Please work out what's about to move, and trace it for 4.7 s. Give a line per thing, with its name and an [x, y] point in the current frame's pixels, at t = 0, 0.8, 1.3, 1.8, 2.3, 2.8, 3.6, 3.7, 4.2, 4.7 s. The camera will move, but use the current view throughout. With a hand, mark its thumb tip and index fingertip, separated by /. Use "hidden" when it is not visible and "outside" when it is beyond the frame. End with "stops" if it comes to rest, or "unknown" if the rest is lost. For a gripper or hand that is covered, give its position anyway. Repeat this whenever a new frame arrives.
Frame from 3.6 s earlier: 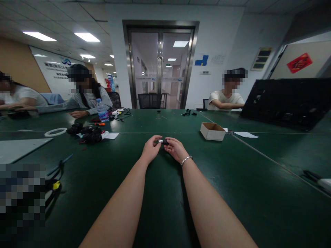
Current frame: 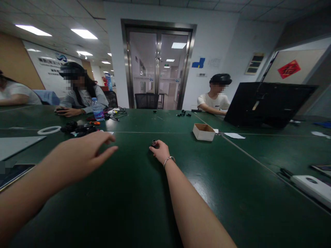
left hand: [124, 146]/[122, 141] [154, 143]/[153, 141] [154, 140]/[153, 142] [153, 140]/[153, 143] [153, 140]/[152, 145] [153, 139]/[153, 145] [152, 139]/[152, 146] [152, 139]/[152, 146] [153, 141]/[154, 143] [155, 144]/[154, 141]
right hand: [149, 148]/[152, 146] [155, 144]/[155, 140] [157, 142]/[158, 138] [157, 142]/[157, 138] [157, 143]/[157, 138] [157, 143]/[157, 138] [158, 143]/[157, 138] [157, 143]/[157, 138] [157, 140]/[158, 139] [157, 139]/[158, 139]

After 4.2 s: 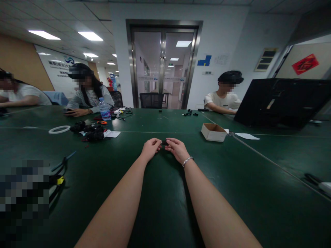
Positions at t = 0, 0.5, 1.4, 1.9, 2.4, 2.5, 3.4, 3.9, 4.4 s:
left hand: [161, 141]/[162, 143] [163, 145]/[162, 141] [164, 142]/[162, 142] [164, 142]/[162, 143] [161, 139]/[160, 143] [162, 140]/[160, 144] [161, 142]/[157, 135] [160, 142]/[160, 138] [161, 141]/[161, 139]

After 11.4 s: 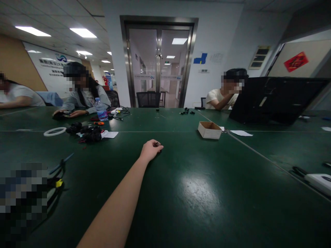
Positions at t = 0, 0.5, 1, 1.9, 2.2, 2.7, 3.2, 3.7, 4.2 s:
small black connector with a silver metal end: [157, 144] [159, 141] [163, 140] stops
left hand: [162, 147]/[160, 145] [159, 138]/[158, 138] [162, 140]/[161, 138] [159, 139]/[159, 140] [160, 139]/[158, 141] [159, 138]/[159, 143] [159, 138]/[159, 144] [162, 143]/[161, 141] [162, 142]/[161, 140]

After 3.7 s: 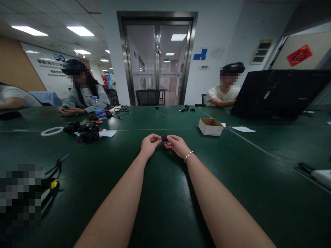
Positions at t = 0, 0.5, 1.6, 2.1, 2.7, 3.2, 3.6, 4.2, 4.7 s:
left hand: [161, 141]/[160, 138] [161, 140]/[160, 138] [161, 137]/[160, 138] [158, 134]/[157, 141] [155, 132]/[155, 144] [161, 136]/[160, 137] [160, 134]/[158, 140] [158, 133]/[158, 143] [161, 135]/[159, 140]

